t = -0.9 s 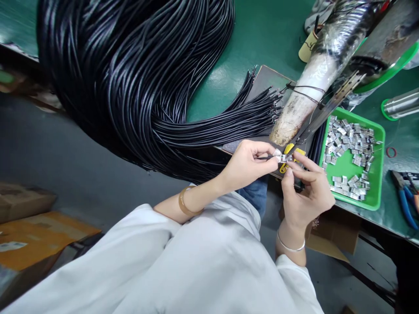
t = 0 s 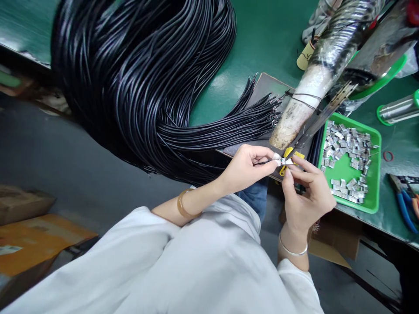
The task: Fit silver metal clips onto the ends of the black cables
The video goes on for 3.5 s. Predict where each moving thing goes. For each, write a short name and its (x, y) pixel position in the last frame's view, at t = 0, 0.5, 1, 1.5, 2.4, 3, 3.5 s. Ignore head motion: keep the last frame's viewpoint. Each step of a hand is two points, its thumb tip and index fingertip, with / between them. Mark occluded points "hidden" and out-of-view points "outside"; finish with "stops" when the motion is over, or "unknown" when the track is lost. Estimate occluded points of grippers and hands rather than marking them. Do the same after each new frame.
black cable: (261, 162) (260, 162) (263, 162) (262, 162) (262, 164) (262, 162) (261, 171)
silver metal clip: (287, 161) (286, 162) (288, 162) (289, 161) (288, 164) (287, 162) (289, 173)
left hand: (283, 166)/(282, 169) (281, 169)/(282, 169) (280, 166)/(280, 168) (281, 166)/(284, 165) (277, 167)/(279, 169) (277, 167)/(277, 169) (280, 176)/(278, 179)
right hand: (286, 172)/(289, 173) (285, 173)/(288, 176) (286, 171)/(288, 172) (287, 171)/(288, 172) (286, 172)/(288, 173) (286, 174)/(288, 178) (299, 173)/(305, 173)

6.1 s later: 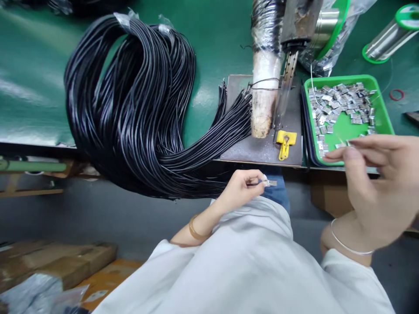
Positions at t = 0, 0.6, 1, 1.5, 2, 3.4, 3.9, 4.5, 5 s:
black cable: hidden hidden (239, 136) (246, 179) (256, 161) (253, 189) (253, 164) (254, 168) (256, 160)
silver metal clip: hidden hidden hidden hidden (281, 157) (316, 173) (277, 153) (272, 159) (276, 156)
thin solder wire: (314, 98) (321, 113) (325, 124) (330, 136) hidden hidden hidden hidden (288, 163)
left hand: (267, 187)/(266, 190) (241, 138)/(243, 130) (237, 139)/(240, 139) (262, 179)/(270, 183) (270, 165)/(267, 164) (263, 186)/(266, 195) (278, 166)/(272, 169) (279, 176)/(273, 176) (276, 162)/(269, 164)
right hand: (338, 149)/(345, 143) (333, 127)/(339, 127) (343, 128)/(345, 130) (356, 134)/(374, 131) (283, 162)/(285, 162) (315, 183)/(317, 179) (283, 162)/(281, 158) (277, 167)/(277, 164) (291, 166)/(288, 162)

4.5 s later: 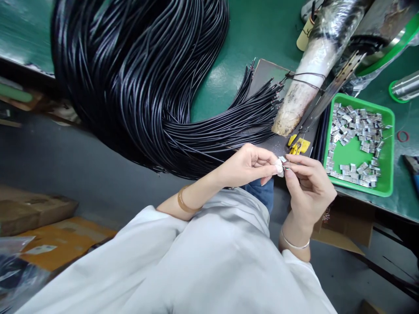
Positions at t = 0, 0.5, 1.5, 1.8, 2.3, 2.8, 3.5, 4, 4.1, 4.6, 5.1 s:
black cable: (263, 165) (267, 157) (267, 148) (268, 147) (269, 150) (270, 150) (269, 151) (270, 153) (270, 155) (266, 161) (268, 154)
silver metal clip: (283, 160) (290, 159) (289, 151) (294, 148) (294, 149) (294, 149) (294, 150) (292, 152) (293, 154) (292, 160) (293, 153)
thin solder wire: hidden (300, 170) (290, 162) (293, 155) (294, 156) (294, 156) (294, 156) hidden hidden hidden hidden
left hand: (290, 180)/(280, 178) (287, 165)/(279, 165) (293, 152)/(285, 155) (292, 150)/(288, 152) (288, 152)/(288, 155) (289, 152)/(286, 155) (287, 153)/(286, 157) (287, 155)/(286, 159) (286, 159)/(286, 162) (284, 166)/(287, 170) (285, 154)/(283, 162)
right hand: (285, 170)/(286, 167) (301, 173)/(302, 168) (286, 167)/(291, 168) (289, 162)/(295, 161) (289, 162)/(295, 162) (290, 160)/(295, 160) (290, 160)/(295, 162) (290, 161)/(294, 164) (293, 163)/(299, 166) (294, 163)/(297, 162) (308, 163)/(316, 161)

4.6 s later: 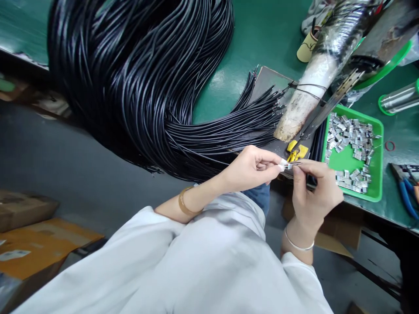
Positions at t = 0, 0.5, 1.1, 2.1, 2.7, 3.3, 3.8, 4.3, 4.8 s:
black cable: (266, 165) (268, 158) (270, 152) (260, 179) hidden hidden hidden hidden hidden
silver metal clip: (292, 165) (293, 158) (295, 153) hidden hidden hidden hidden hidden hidden
black cable: hidden hidden hidden hidden (248, 130) (264, 181) (266, 158) (271, 166) (268, 166)
silver metal clip: hidden hidden hidden hidden hidden hidden (296, 160) (290, 163) (289, 165)
left hand: (284, 171)/(287, 174) (286, 159)/(283, 167) (289, 153)/(288, 161) (263, 183)/(260, 184) (250, 133)/(254, 131) (280, 195)/(283, 198) (287, 168)/(283, 167) (288, 170)/(282, 179) (287, 170)/(277, 182)
right hand: (294, 167)/(296, 167) (307, 169)/(315, 167) (289, 165)/(294, 165) unknown

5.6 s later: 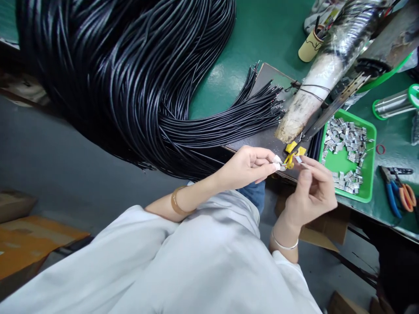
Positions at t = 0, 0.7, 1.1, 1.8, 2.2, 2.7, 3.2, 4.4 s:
black cable: (263, 162) (265, 155) (267, 152) (266, 154) (268, 155) (268, 156) (268, 156) (271, 175)
silver metal clip: (299, 160) (288, 157) (292, 153) (293, 158) (295, 155) (294, 157) (296, 155) (296, 170)
thin solder wire: hidden hidden hidden (296, 167) (296, 164) (314, 164) (294, 161) (314, 146)
left hand: (283, 168)/(277, 170) (286, 159)/(284, 165) (287, 155)/(289, 162) (284, 161)/(281, 166) (287, 158)/(286, 164) (285, 160)/(286, 164) (286, 160)/(290, 163) (283, 172)/(290, 172)
right hand: (299, 171)/(299, 167) (285, 169)/(291, 172) (287, 164)/(291, 167) (293, 177)/(301, 173) (296, 168)/(297, 171) (309, 169)/(315, 171) (292, 166)/(295, 166) (303, 164)/(307, 166)

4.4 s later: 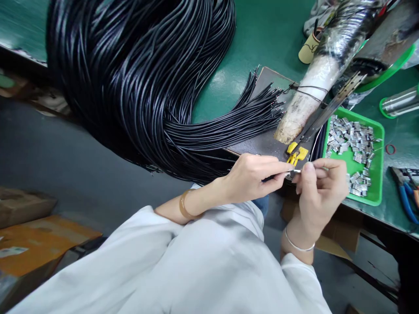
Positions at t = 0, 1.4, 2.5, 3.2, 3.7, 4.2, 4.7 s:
black cable: (272, 176) (268, 155) (256, 170) hidden hidden hidden hidden
silver metal clip: (297, 171) (294, 155) hidden hidden hidden hidden hidden
black cable: hidden hidden hidden (256, 142) (271, 173) (265, 162) (267, 167)
silver metal clip: hidden hidden hidden hidden (327, 181) (288, 161) (288, 166)
thin solder wire: (314, 147) (293, 161) (347, 154) (344, 118) hidden hidden hidden
left hand: (283, 173)/(291, 173) (287, 156)/(285, 163) (269, 171)/(270, 171) (255, 148)/(262, 145) (284, 182)/(288, 185) (288, 172)/(282, 170) (289, 174)/(277, 183)
right hand: (304, 165)/(308, 167) (289, 167)/(295, 165) (358, 176)/(366, 177) (334, 158)/(345, 161) (327, 176)/(340, 186) (290, 170)/(290, 167) (289, 174)/(289, 170)

